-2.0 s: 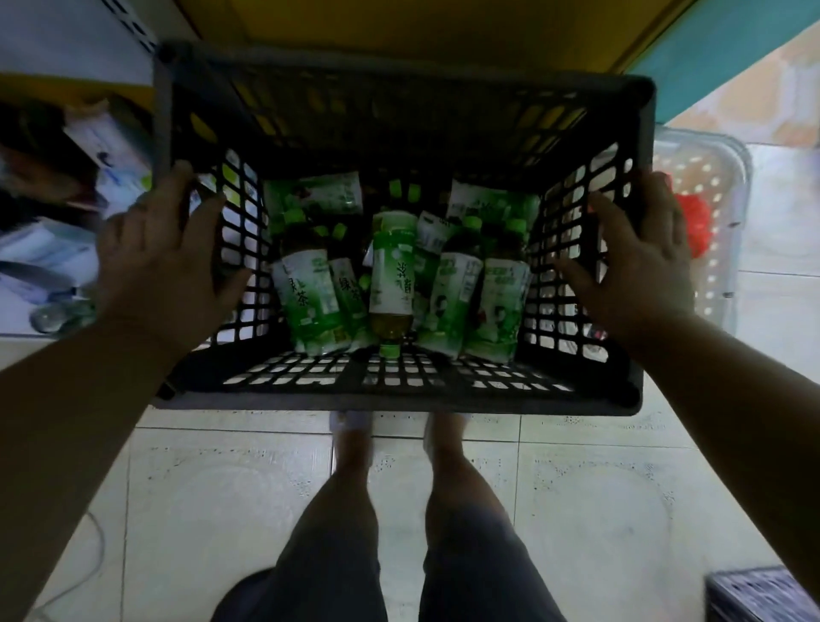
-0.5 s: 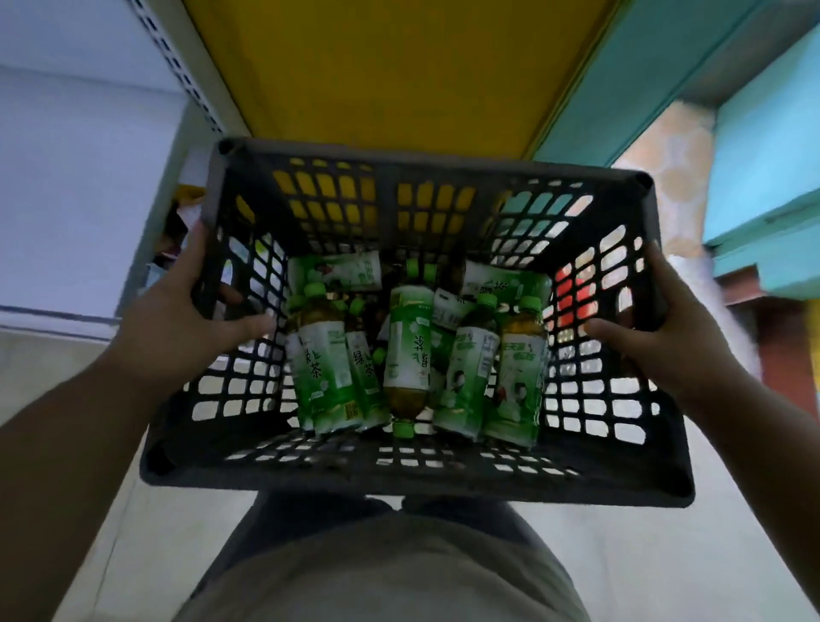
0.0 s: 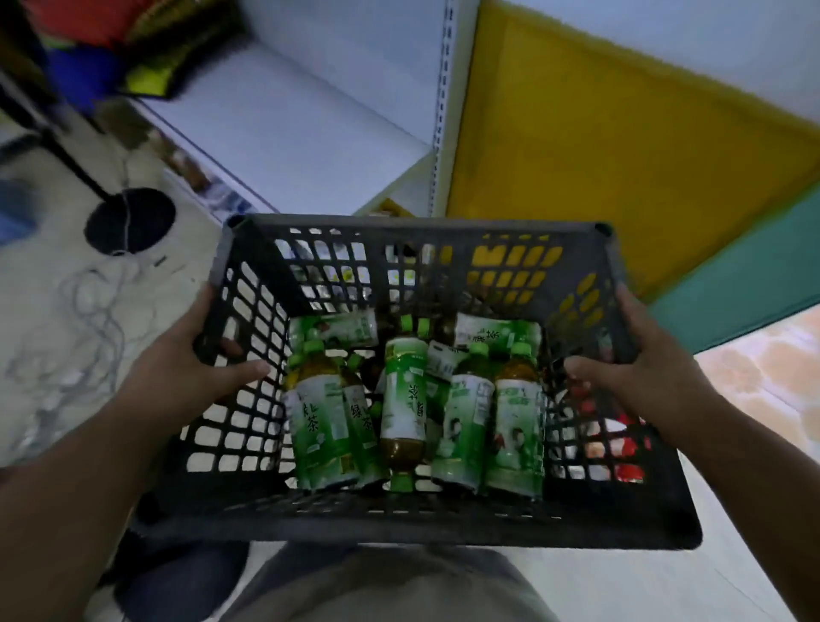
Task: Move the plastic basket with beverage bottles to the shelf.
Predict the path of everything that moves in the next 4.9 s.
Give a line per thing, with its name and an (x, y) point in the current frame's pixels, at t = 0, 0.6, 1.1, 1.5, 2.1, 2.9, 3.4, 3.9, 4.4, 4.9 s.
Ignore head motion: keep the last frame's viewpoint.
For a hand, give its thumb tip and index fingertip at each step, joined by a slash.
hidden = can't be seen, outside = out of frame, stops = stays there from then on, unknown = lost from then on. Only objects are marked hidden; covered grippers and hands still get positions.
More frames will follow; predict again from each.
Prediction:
black plastic basket: (418, 382) (69, 454) outside outside outside outside outside outside outside outside
left hand: (270, 369)/(220, 273) outside outside outside outside outside outside outside unknown
right hand: (567, 372)/(615, 272) (183, 348)/(214, 235) outside outside outside outside outside outside unknown

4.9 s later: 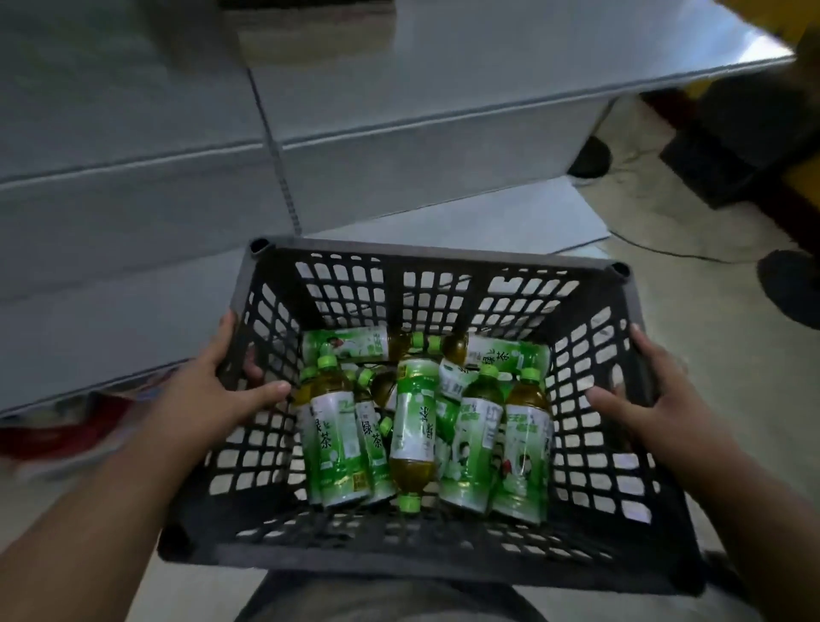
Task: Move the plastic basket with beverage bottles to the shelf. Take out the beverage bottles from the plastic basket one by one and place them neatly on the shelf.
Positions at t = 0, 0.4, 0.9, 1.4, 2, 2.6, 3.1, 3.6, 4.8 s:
black plastic basket: (433, 413) (360, 423) (300, 485) (336, 499) (327, 498) stops
green tea bottle: (337, 433) (337, 433) (337, 433) (337, 433) (337, 433) (372, 563) (362, 573) (421, 540) (373, 245)
left hand: (287, 389)/(229, 304) (197, 531)/(69, 509) outside (339, 598)/outside (360, 587)/outside (370, 573)/outside (375, 566)/outside (378, 524)/(337, 575) (371, 273)/(325, 258)
right hand: (589, 399)/(631, 318) (440, 348)/(433, 269) (319, 390)/(283, 344) (316, 441)/(283, 428) (330, 451)/(294, 437) (357, 582)/(341, 556) (348, 586)/(327, 572) (354, 568)/(320, 556) (347, 248)/(341, 222)

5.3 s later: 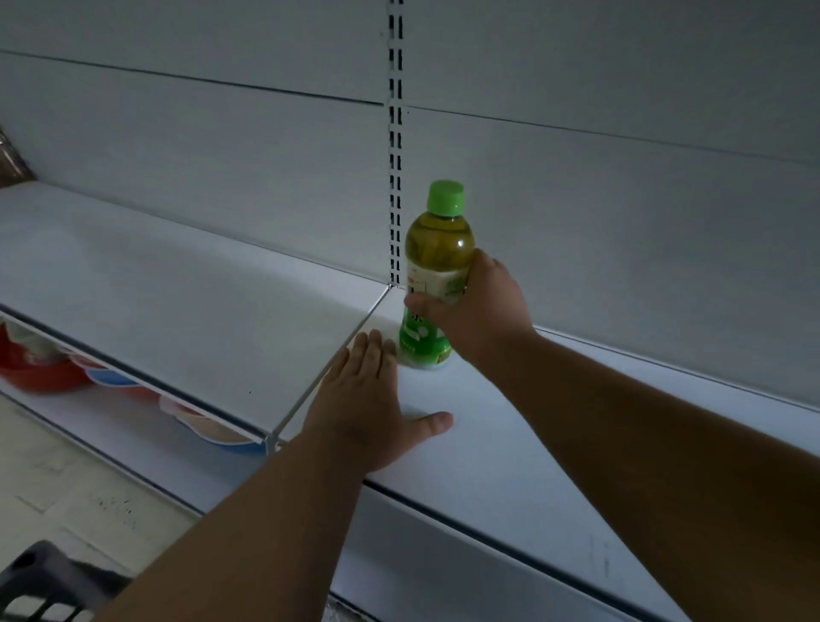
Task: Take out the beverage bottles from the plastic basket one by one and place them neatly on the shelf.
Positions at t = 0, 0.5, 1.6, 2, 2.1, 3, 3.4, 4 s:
green tea bottle: (434, 280) (434, 237) (431, 246) stops
right hand: (404, 299)/(444, 267) (405, 254)/(454, 230) unknown

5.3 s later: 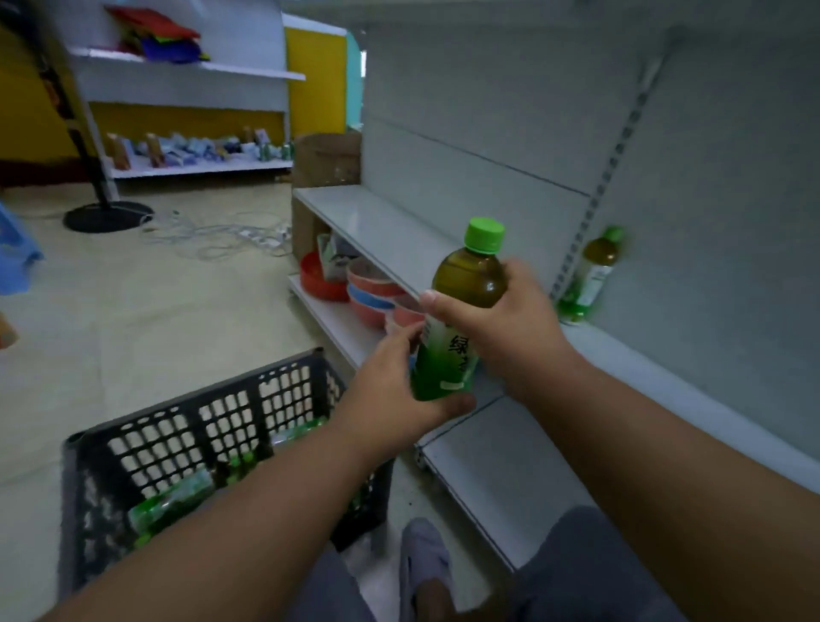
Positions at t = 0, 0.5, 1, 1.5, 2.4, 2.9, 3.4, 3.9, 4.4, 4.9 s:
green tea bottle: (459, 314) (625, 323) (624, 325) (625, 295) stops
green tea bottle: (179, 499) (179, 499) (179, 499) (179, 499) (179, 499) (179, 499) (179, 499) (179, 499) (189, 494) (184, 463)
left hand: (478, 402)/(442, 325) (605, 387)/(576, 323) (597, 384)/(571, 337) (596, 387)/(570, 335) (455, 405)/(438, 333) (222, 504)/(165, 428) (150, 510)/(99, 469) (146, 488)/(86, 453) stops
right hand: (422, 296)/(463, 274) (606, 293)/(648, 302) (595, 339)/(631, 331) (599, 308)/(632, 306) (467, 373)/(482, 319) (235, 477)/(230, 402) (160, 507)/(160, 463) (164, 473)/(195, 485) (183, 471)/(194, 489) (169, 460)/(200, 444)

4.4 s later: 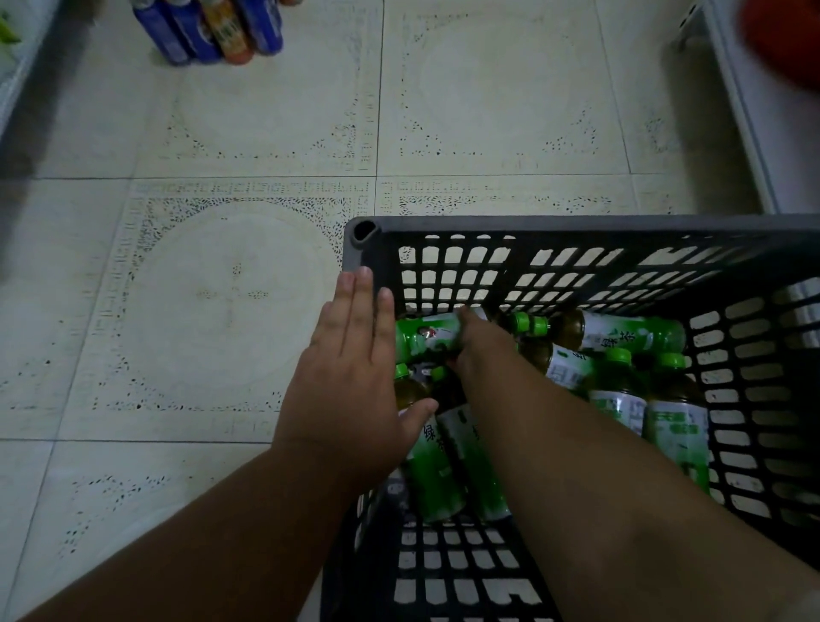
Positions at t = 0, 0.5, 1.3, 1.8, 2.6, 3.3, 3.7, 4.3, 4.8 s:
green tea bottle: (446, 333) (476, 329) hidden hidden hidden hidden hidden hidden hidden
right hand: (450, 304)/(452, 328) (459, 314)/(501, 303) unknown

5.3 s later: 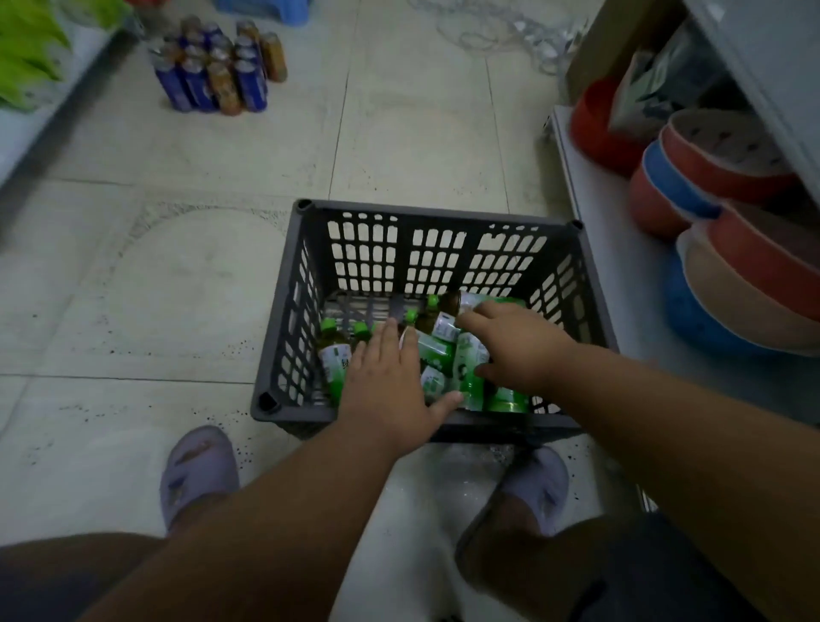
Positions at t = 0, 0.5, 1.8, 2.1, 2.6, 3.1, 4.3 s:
green tea bottle: (470, 365) (469, 363) (475, 313) (571, 288) outside hidden outside
left hand: (462, 385)/(409, 318) (465, 377)/(410, 314) (461, 380)/(406, 312) (530, 393)/(454, 257) outside unknown
right hand: (475, 367)/(455, 317) (469, 380)/(433, 360) (450, 313)/(471, 275) (551, 232)/(571, 208) unknown

